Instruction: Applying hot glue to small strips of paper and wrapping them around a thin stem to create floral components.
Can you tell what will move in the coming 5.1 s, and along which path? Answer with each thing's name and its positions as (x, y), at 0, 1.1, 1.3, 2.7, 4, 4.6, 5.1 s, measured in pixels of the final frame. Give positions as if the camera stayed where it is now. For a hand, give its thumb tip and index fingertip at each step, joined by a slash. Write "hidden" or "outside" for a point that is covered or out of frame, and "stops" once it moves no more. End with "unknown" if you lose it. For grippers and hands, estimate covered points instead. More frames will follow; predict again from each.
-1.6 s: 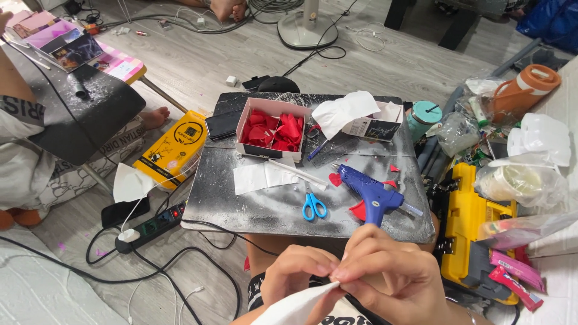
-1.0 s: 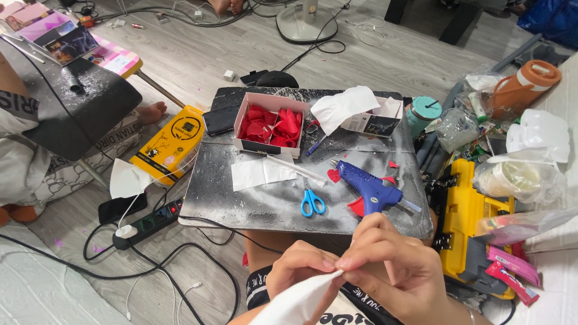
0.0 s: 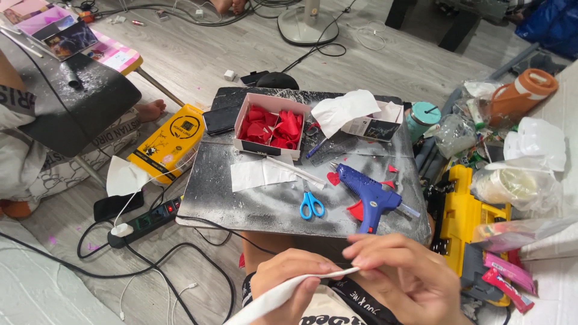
white paper strip on a thin green stem: (280, 295) (369, 283) (376, 289) (378, 286) (317, 301) (319, 295) (319, 289)
left hand: (321, 277)/(327, 269) (58, 101)/(91, 88) (154, 95)/(156, 88) (325, 292)/(342, 295) (341, 303)/(350, 295) (338, 288)/(345, 278) (342, 293)/(348, 282)
right hand: (363, 275)/(362, 267) (448, 288)/(447, 271) (457, 286)/(463, 272) (441, 292)/(449, 285) (362, 308)/(371, 294) (357, 299)/(356, 283) (359, 300)/(362, 288)

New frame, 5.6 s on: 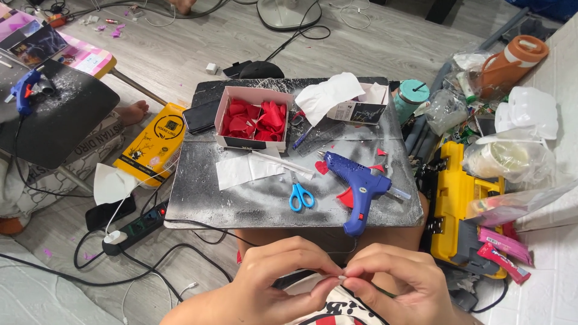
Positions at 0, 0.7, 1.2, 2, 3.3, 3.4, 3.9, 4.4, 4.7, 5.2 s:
white paper strip on a thin green stem: (309, 283) (304, 281) (303, 285) (303, 277) (303, 276) (304, 275) (319, 273) (308, 287) (311, 296) (302, 299)
left hand: (333, 288)/(334, 273) (326, 288)/(328, 275) (323, 287)/(323, 274) (323, 278)/(327, 267) (323, 270)/(322, 263) (326, 272)/(322, 263) (332, 278)/(328, 268) (332, 290)/(330, 278) (344, 293)/(335, 282) (325, 298)/(320, 289)
right hand: (350, 287)/(352, 277) (345, 289)/(346, 276) (338, 284)/(344, 274) (334, 276)/(342, 267) (335, 278)/(336, 259) (336, 278)/(337, 258) (344, 283)/(345, 266) (343, 291)/(348, 275) (342, 292)/(350, 278) (330, 303)/(328, 283)

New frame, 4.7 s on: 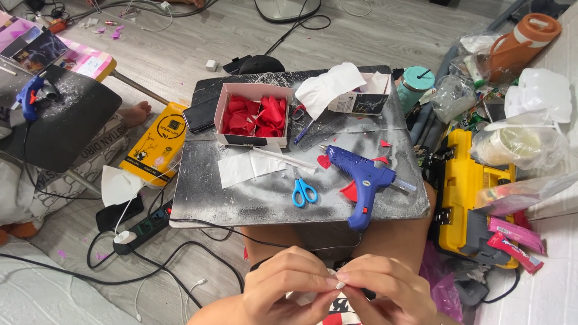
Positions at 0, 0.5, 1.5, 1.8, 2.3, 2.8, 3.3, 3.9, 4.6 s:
white paper strip on a thin green stem: (307, 295) (301, 297) (301, 277) (301, 281) (300, 275) (300, 276) (299, 274) (295, 269) (295, 279)
left hand: (340, 291)/(329, 281) (324, 295)/(317, 287) (317, 278)/(319, 266) (320, 284)/(320, 274) (321, 273)/(319, 263) (325, 270)/(323, 262) (323, 269)/(320, 262) (323, 269)/(321, 261) (316, 284)/(326, 270)
right hand: (341, 289)/(347, 275) (331, 299)/(328, 280) (331, 278)/(329, 265) (333, 285)/(331, 274) (328, 272)/(326, 259) (330, 272)/(329, 257) (326, 272)/(328, 261) (329, 269)/(328, 259) (331, 275)/(326, 270)

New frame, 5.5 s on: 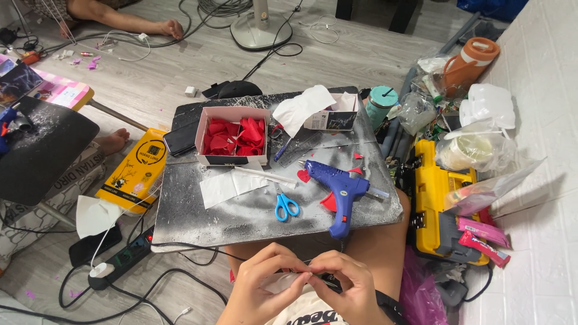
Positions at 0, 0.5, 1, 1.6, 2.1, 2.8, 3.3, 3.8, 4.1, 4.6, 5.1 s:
white paper strip on a thin green stem: (282, 283) (283, 289) (286, 284) (306, 312) (310, 311) (281, 292) (245, 302) (255, 307) (242, 302) (233, 308) (233, 308)
large blue hot glue gun: (340, 185) (340, 185) (340, 185) (340, 185) (340, 185) (340, 185) (345, 187) (371, 216) (376, 275) (327, 306) (323, 311)
left hand: (307, 282)/(304, 274) (307, 286)/(306, 280) (308, 285)/(310, 277) (320, 290)/(320, 280) (318, 286)/(316, 274) (298, 257)/(299, 258) (264, 268)/(264, 271) (269, 275)/(272, 274) (263, 262)/(263, 262) (264, 267)/(267, 265) (269, 274)/(273, 275)
right hand: (310, 285)/(312, 272) (313, 287)/(316, 276) (322, 287)/(324, 276) (331, 297)/(332, 287) (328, 293)/(332, 281) (353, 256)/(345, 246) (335, 218)/(357, 209) (346, 249)/(349, 228) (351, 302)/(344, 292) (333, 316)/(323, 311) (330, 317)/(317, 315)

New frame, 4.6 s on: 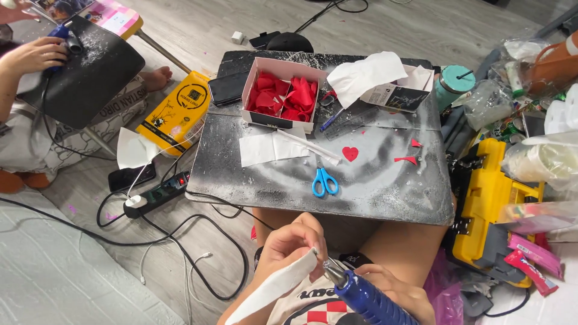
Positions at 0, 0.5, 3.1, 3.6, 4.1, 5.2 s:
white paper strip on a thin green stem: (275, 285) (276, 287) (270, 280) (269, 282) (264, 281) (352, 304)
large blue hot glue gun: (375, 304) (370, 308) hidden hidden (421, 287) (404, 193)
left hand: (312, 249)/(315, 248) (318, 259)/(322, 260) (310, 272)/(315, 276) (306, 270)/(309, 273) (296, 265)/(300, 267) (348, 279)/(348, 272)

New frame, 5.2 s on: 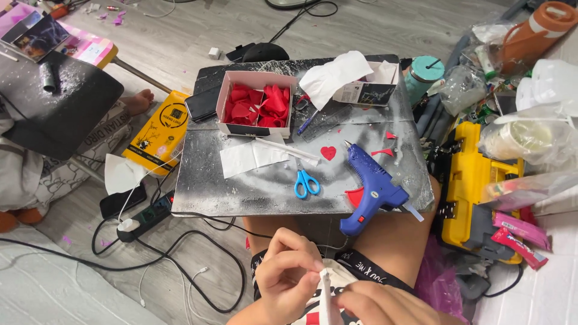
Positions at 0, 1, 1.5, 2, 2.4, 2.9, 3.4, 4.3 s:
white paper strip on a thin green stem: (326, 296) (303, 312) (300, 316) (304, 317) (305, 306) (319, 211) (259, 238) (274, 302)
left hand: (319, 272)/(318, 265) (295, 291)/(300, 288) (290, 296)/(295, 295) (290, 304)/(299, 298) (293, 308)/(303, 296) (305, 272)/(309, 261) (327, 275)/(311, 257) (336, 277)/(318, 276)

